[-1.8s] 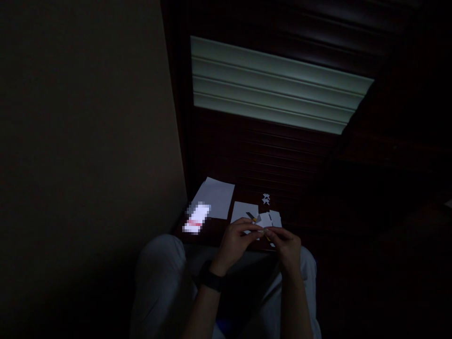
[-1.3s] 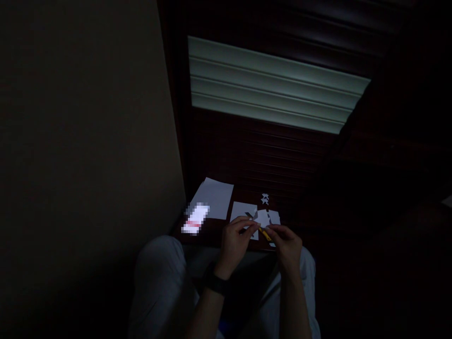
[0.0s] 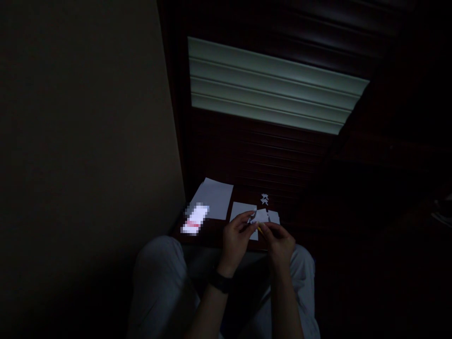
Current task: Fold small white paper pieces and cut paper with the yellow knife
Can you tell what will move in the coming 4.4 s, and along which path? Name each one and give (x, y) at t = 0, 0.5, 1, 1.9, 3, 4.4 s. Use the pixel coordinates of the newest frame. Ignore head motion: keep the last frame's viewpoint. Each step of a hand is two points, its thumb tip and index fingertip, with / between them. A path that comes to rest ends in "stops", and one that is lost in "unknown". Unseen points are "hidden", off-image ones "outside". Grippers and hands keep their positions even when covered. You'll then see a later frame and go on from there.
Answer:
right hand: (263, 225)/(265, 225) (262, 225)/(264, 224) (262, 225)/(263, 225) (259, 226)/(261, 227) (257, 228)/(265, 227) (255, 230)/(265, 235)

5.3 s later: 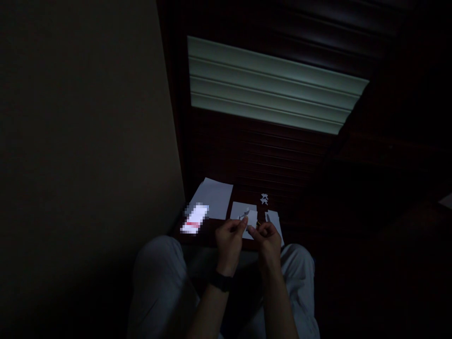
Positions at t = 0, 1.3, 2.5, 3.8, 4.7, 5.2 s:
small folded white paper piece: (249, 220) (252, 225) (251, 224) (255, 241) (253, 234) (255, 231)
left hand: (247, 221)/(247, 226) (254, 229)/(249, 237) (252, 228)/(251, 226) (251, 232)/(250, 220) (252, 225)/(251, 219) (255, 226)/(253, 217)
right hand: (253, 228)/(261, 233) (258, 228)/(263, 225) (259, 228)/(266, 223) (257, 244)/(254, 236) (258, 231)/(255, 229) (263, 226)/(259, 225)

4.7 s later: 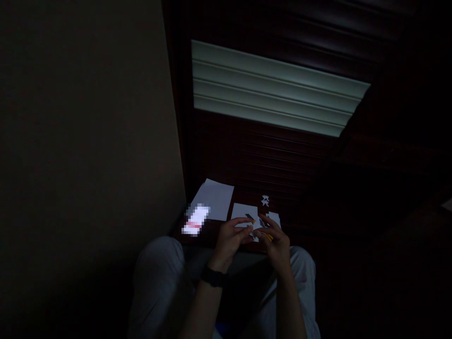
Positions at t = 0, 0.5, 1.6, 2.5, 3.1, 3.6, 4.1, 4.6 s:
small folded white paper piece: (254, 235) (256, 233) (258, 225) stops
right hand: (259, 232)/(257, 231) (264, 228)/(261, 227) (262, 228)/(259, 228) (265, 227)/(267, 227) (263, 224)/(270, 221) stops

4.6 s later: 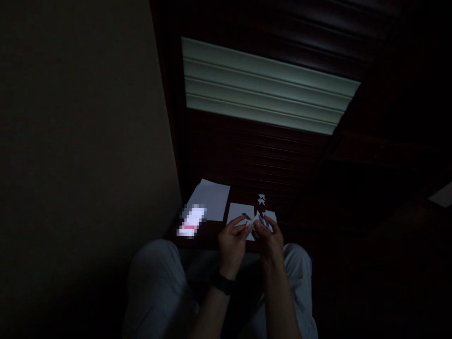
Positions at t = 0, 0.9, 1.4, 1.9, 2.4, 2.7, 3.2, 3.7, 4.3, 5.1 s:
small folded white paper piece: (254, 222) (255, 223) (255, 224) (257, 224) (253, 230) (254, 227) (253, 230) (256, 225) (256, 223) (250, 238)
left hand: (252, 226)/(246, 216) (252, 229)/(246, 219) (252, 229)/(246, 219) (254, 232)/(251, 221) (255, 235)/(253, 232) (253, 233)/(251, 229) (254, 234)/(252, 230) (254, 231)/(248, 221) (254, 230)/(249, 217) (249, 232)/(252, 236)
right hand: (259, 224)/(265, 219) (257, 225)/(264, 220) (258, 226)/(265, 219) (259, 225)/(266, 216) (257, 229)/(263, 219) (260, 227)/(264, 216) (256, 228)/(260, 215) (260, 228)/(264, 217) (260, 226)/(266, 213) (253, 237)/(254, 228)

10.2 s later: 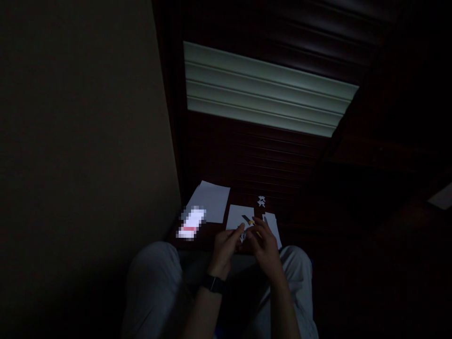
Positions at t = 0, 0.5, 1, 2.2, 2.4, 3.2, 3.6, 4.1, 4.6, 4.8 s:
small folded white paper piece: (244, 234) (245, 233) (244, 230) (247, 230) (247, 231) (249, 233) (249, 234) (252, 244) stops
left hand: (244, 228)/(245, 236) (246, 226)/(248, 235) (244, 225)/(248, 236) (248, 229)/(249, 235) (248, 230)/(250, 234) (246, 231)/(248, 228) (249, 235)/(248, 232) (251, 243)/(251, 234) (248, 232)/(250, 231) (248, 232)/(250, 230)
right hand: (251, 235)/(248, 233) (254, 233)/(249, 233) (253, 233)/(250, 231) (251, 232)/(250, 228) (251, 232)/(251, 229) (254, 234)/(255, 227) (258, 235)/(257, 225) (258, 241)/(253, 236) stops

